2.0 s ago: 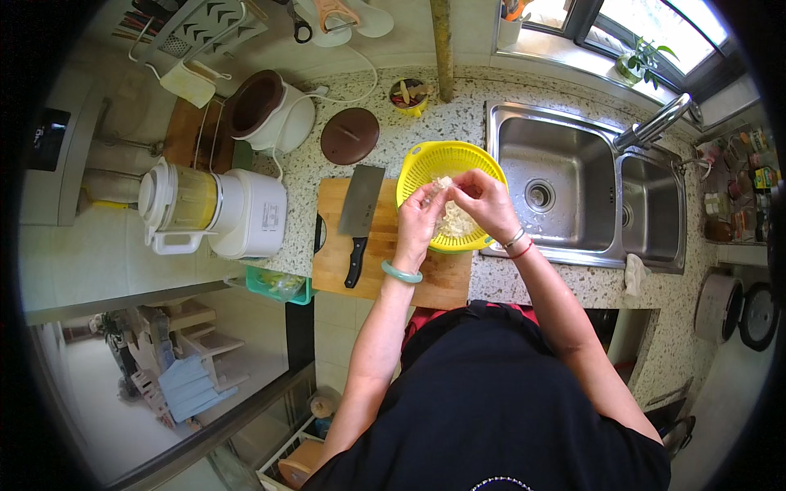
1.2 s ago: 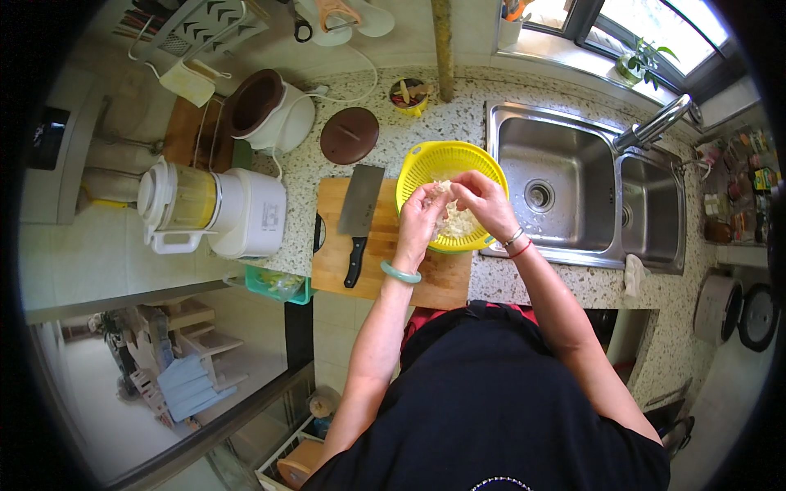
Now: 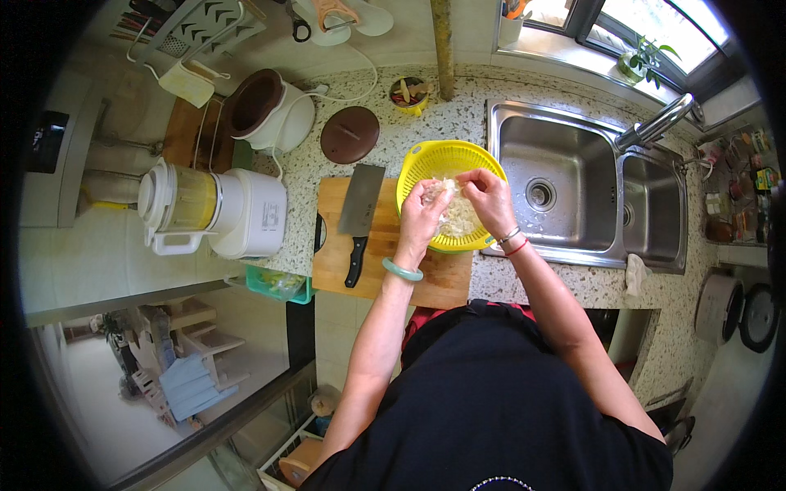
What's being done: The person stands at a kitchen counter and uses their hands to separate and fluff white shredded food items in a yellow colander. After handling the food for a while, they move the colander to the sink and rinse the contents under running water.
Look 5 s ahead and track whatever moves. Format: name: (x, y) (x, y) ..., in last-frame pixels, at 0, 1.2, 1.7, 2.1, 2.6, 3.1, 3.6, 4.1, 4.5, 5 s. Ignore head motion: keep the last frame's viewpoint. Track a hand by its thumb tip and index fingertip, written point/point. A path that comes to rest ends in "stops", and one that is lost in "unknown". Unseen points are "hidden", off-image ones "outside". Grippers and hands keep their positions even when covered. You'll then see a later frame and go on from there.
right hand: (466, 183)/(462, 179) (456, 186)/(459, 185) (457, 186)/(458, 188) (457, 184)/(458, 186) (457, 187)/(462, 187) (455, 184)/(457, 188) (455, 190)/(461, 192) (448, 191)/(456, 189) (451, 193)/(460, 191) (461, 187)/(465, 188)

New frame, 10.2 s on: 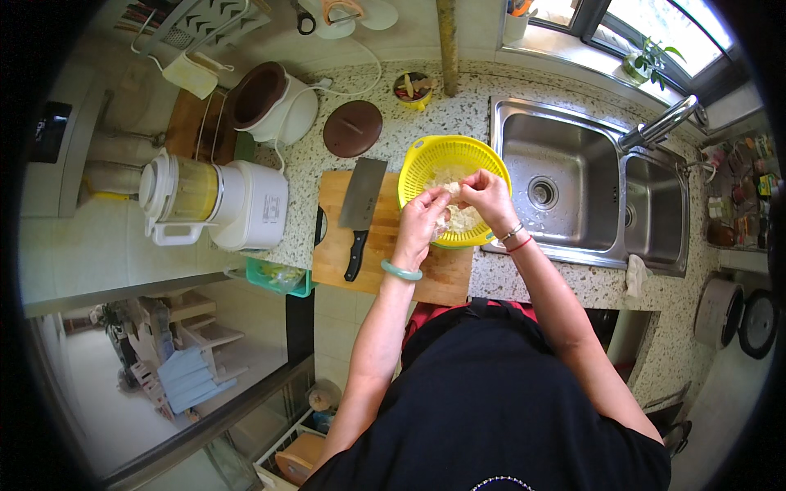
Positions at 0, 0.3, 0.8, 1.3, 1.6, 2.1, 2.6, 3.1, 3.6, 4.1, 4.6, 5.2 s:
clump of white fungus: (448, 191) (445, 193) (445, 192) (447, 194) (445, 193) (451, 196) (434, 220) (437, 214) (436, 224) (345, 261) (275, 292) (284, 288)
left hand: (446, 195)/(450, 190) (443, 194)/(447, 189) (449, 194)/(447, 183) (445, 195)/(448, 188) (444, 193)/(447, 187) (452, 194)/(458, 190) (431, 198)/(433, 194) (433, 203)/(436, 197) (431, 205)/(435, 198) (331, 247)/(340, 242) (264, 283)/(267, 280) (268, 278)/(274, 272)
right hand: (459, 187)/(463, 186) (464, 182)/(464, 183) (455, 190)/(459, 183) (464, 183)/(463, 183) (455, 189)/(459, 185) (464, 191)/(467, 190) (463, 176)/(456, 173) (460, 181)/(456, 176) (460, 171)/(447, 179) (341, 237)/(342, 233) (263, 273)/(266, 274) (272, 262)/(274, 265)

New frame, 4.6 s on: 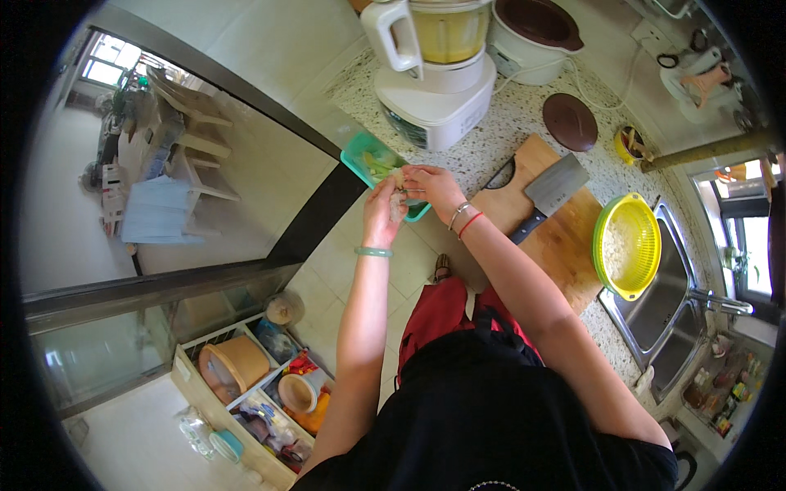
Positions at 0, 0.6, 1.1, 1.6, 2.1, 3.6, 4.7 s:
clump of white fungus: (398, 196) (408, 199) (597, 229) (637, 250) (631, 242) (628, 236) (627, 232)
left hand: (390, 177)/(394, 176) (398, 176)/(408, 174) (594, 204)/(603, 200) (633, 261)/(632, 248) (626, 247)/(624, 242) (628, 242)/(624, 239) (628, 239)/(622, 232)
right hand: (410, 168)/(403, 170) (433, 167)/(425, 170) (611, 240)/(614, 222) (639, 260)/(633, 257) (632, 257)/(630, 259) (629, 249)/(630, 250) (632, 244)/(628, 243)

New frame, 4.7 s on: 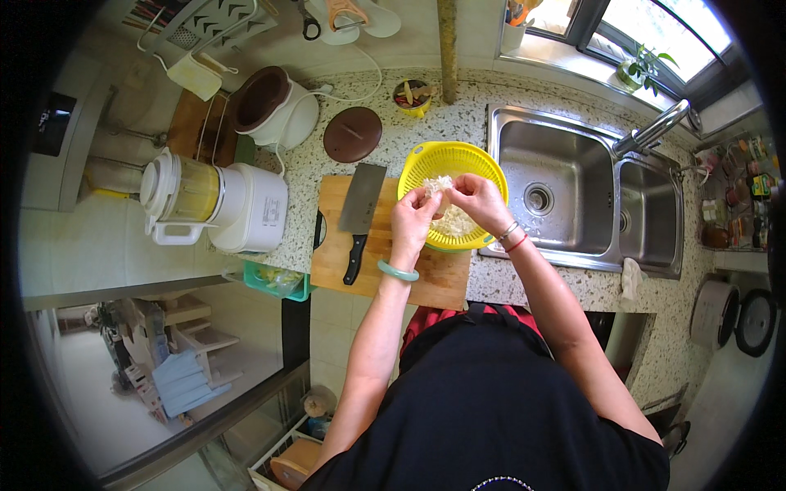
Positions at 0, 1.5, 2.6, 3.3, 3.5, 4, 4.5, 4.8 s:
right hand: (449, 191)/(453, 191) (450, 188)/(449, 193) (458, 183)/(456, 187) (453, 193)/(453, 193) (457, 189)/(456, 187) (461, 179)/(456, 184) (449, 191)/(453, 194) (454, 192)/(458, 190)

